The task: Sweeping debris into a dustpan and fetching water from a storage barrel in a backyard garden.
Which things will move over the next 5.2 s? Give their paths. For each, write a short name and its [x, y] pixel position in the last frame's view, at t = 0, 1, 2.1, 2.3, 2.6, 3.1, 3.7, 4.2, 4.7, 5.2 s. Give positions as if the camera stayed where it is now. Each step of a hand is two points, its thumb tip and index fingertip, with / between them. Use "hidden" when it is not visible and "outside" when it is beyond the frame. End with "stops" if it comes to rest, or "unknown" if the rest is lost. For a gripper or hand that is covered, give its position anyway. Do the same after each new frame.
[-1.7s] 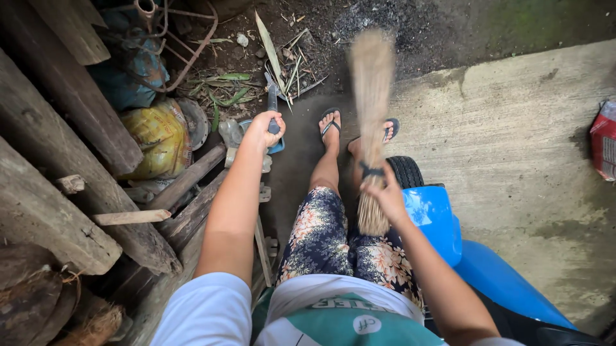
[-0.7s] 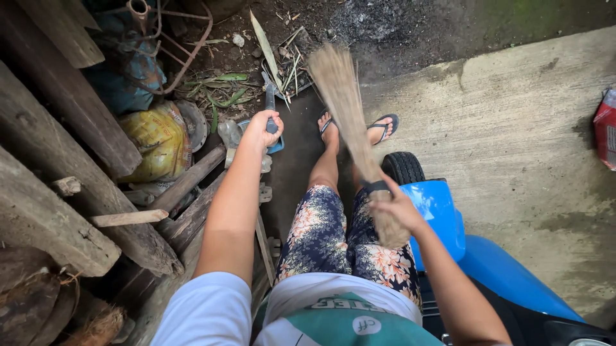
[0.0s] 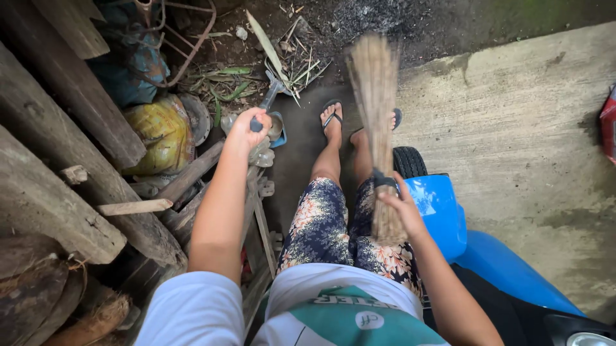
stick broom: [379, 142] [492, 39] hidden hidden hidden hidden hidden hidden hidden hidden
long-handled metal dustpan: [281, 79] outside hidden hidden hidden hidden hidden hidden hidden hidden
left hand: [263, 110]/[260, 114] [351, 4]/[345, 18] unknown
right hand: [383, 197]/[395, 175] [518, 28]/[488, 32] unknown

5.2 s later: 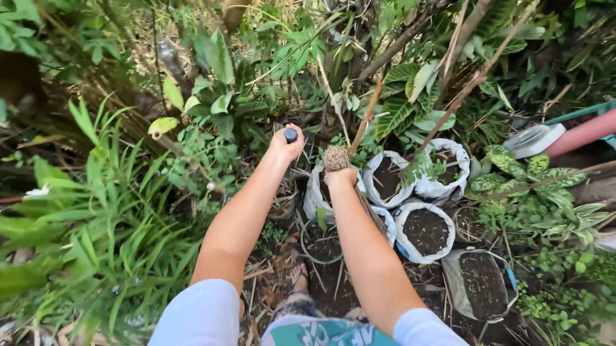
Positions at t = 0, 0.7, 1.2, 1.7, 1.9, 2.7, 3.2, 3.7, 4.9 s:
stick broom: [338, 161] [342, 156] [340, 168] [336, 177] [336, 181] [396, 310] outside outside outside
long-handled metal dustpan: [292, 144] [287, 112] [287, 97] [289, 115] [288, 121] [353, 279] outside outside outside
left hand: [290, 126]/[289, 124] [287, 149]/[285, 149] [280, 146]/[273, 142] [279, 168]/[272, 163] [284, 170]/[279, 170] [304, 299]/[304, 282] outside outside outside
right hand: [353, 163]/[346, 149] [348, 140]/[341, 131] [346, 153]/[338, 144] [346, 167]/[338, 158] [347, 173]/[339, 166] [420, 316]/[408, 298] outside outside outside

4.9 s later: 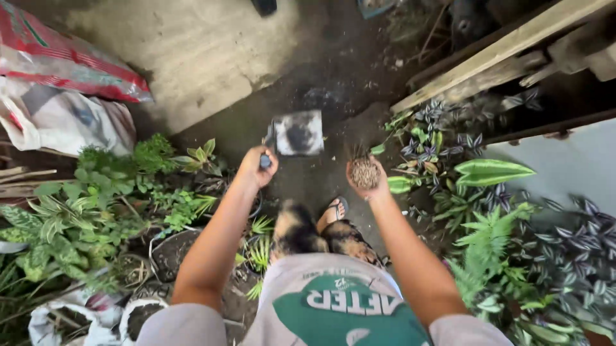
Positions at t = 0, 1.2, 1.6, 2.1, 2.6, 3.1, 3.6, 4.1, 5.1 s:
stick broom: [363, 170] [305, 83] [297, 32] [301, 35] [312, 39] [308, 12] [318, 2] [331, 20] [314, 9]
long-handled metal dustpan: [294, 135] outside outside [358, 9] [356, 31] [356, 35] stops
left hand: [268, 147]/[266, 150] outside outside outside [351, 23]/[352, 22] [354, 29]/[354, 28] stops
right hand: [372, 156]/[362, 158] [319, 82]/[315, 74] [306, 31]/[302, 30] [299, 24]/[301, 27] [309, 12]/[302, 37] outside/[290, 10] outside/[301, 4] outside/[315, 23] outside/[299, 16]

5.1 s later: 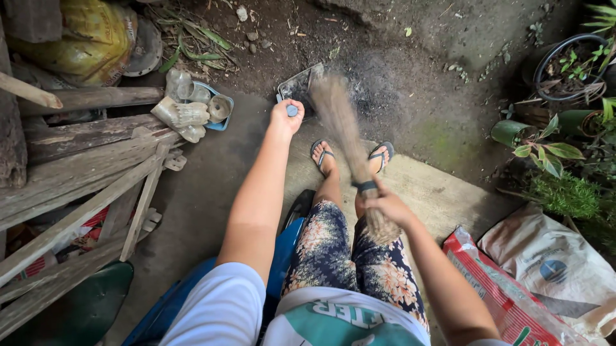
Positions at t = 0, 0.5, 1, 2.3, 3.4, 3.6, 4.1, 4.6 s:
stick broom: [355, 161] [354, 145] [334, 138] [309, 124] [353, 144] [317, 149] [371, 147] [357, 142]
long-handled metal dustpan: [299, 90] [282, 91] [279, 90] [274, 90] [288, 93] [283, 88] [307, 84] [315, 79]
left hand: [291, 99]/[290, 100] [266, 107]/[265, 107] [270, 102]/[267, 103] [275, 100]/[274, 101] [272, 114]/[270, 115] [276, 109]/[274, 111] [291, 108]/[289, 110] [306, 104]/[303, 110]
right hand: [363, 205]/[373, 172] [340, 169]/[350, 158] [336, 191]/[350, 158] [310, 177]/[318, 145] [337, 172]/[346, 159] [321, 184]/[328, 160] [362, 166]/[357, 165] [362, 141]/[348, 148]

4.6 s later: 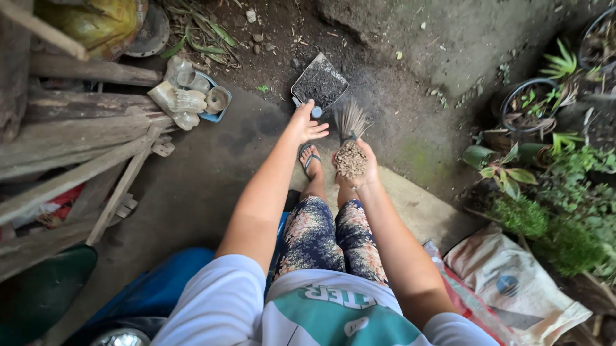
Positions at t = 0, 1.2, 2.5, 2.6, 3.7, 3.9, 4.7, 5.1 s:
stick broom: [350, 146] [195, 155] [114, 159] [114, 159] [114, 159] [114, 159] hidden hidden
long-handled metal dustpan: [319, 86] [319, 86] [314, 91] [319, 91] [320, 85] [326, 87] [481, 39] [606, 12]
left hand: [312, 100]/[306, 107] [173, 231]/[148, 215] [254, 138]/[247, 99] [280, 132]/[290, 95] [295, 127]/[306, 93] [326, 130]/[339, 96] outside outside
right hand: [361, 138]/[347, 144] [149, 196]/[133, 207] [291, 110]/[294, 85] [311, 119]/[319, 93] [340, 113]/[339, 108] [379, 118]/[383, 101] outside outside

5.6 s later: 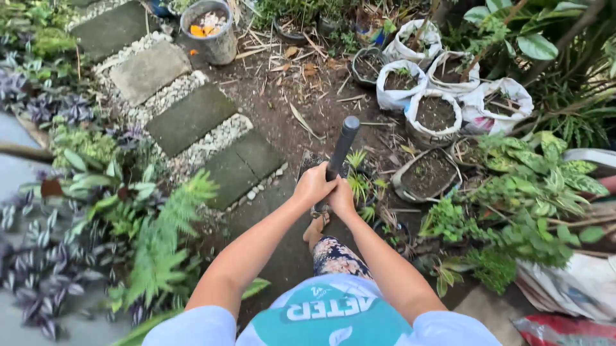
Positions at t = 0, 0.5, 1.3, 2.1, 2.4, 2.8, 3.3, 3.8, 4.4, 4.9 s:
long-handled metal dustpan: [332, 168] [326, 80] outside outside outside outside outside outside outside outside
left hand: [336, 180]/[328, 172] [335, 77]/[325, 69] outside outside outside outside outside outside outside outside
right hand: [328, 186]/[329, 178] [331, 95]/[323, 96] outside outside outside outside outside outside outside outside

